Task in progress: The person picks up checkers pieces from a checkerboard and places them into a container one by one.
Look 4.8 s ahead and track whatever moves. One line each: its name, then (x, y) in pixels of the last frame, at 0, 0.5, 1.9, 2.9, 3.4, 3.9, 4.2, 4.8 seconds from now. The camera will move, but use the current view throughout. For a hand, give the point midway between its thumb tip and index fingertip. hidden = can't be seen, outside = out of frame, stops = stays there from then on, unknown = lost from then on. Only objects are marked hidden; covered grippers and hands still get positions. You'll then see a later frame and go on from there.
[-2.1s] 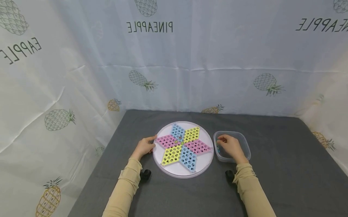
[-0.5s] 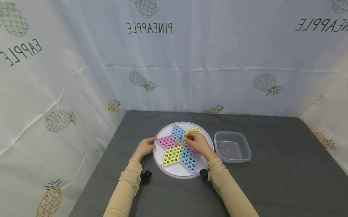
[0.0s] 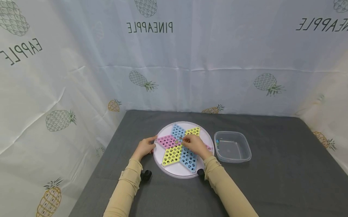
green glass marble: (183, 143) (183, 143) (195, 138) (219, 140) (219, 144) stops
right hand: (182, 143) (182, 144) (195, 139) (219, 140) (220, 144) (219, 145) (219, 144) (214, 135)

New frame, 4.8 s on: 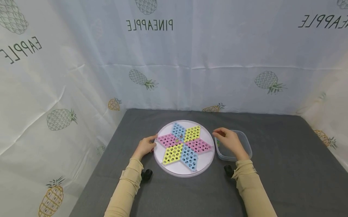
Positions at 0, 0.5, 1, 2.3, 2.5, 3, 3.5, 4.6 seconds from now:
dark glass marble: (182, 138) (182, 138) (182, 138) (181, 138) (181, 138) (182, 137) (184, 135) (197, 138)
right hand: (214, 134) (201, 128) (187, 128) (181, 139) (181, 138) (181, 137) (183, 136) (198, 140)

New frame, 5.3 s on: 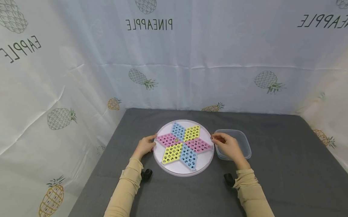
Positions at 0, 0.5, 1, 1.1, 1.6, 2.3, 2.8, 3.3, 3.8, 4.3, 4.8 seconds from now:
dark glass marble: (212, 138) (220, 139) (220, 144) stops
right hand: (213, 139) (220, 141) (222, 146) (221, 146) (221, 147) (221, 142) (216, 135) (203, 131) (188, 131) (178, 134) (176, 139)

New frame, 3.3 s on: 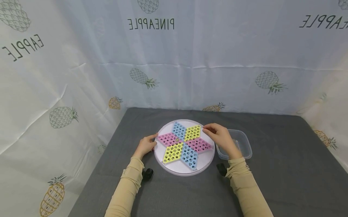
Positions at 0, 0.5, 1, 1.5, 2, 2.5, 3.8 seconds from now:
orange glass marble: (178, 140) (178, 140) (178, 140) (178, 140) (177, 140) (177, 140) (192, 134)
right hand: (204, 130) (189, 130) (179, 134) (177, 139) (176, 142) (176, 141) (192, 136)

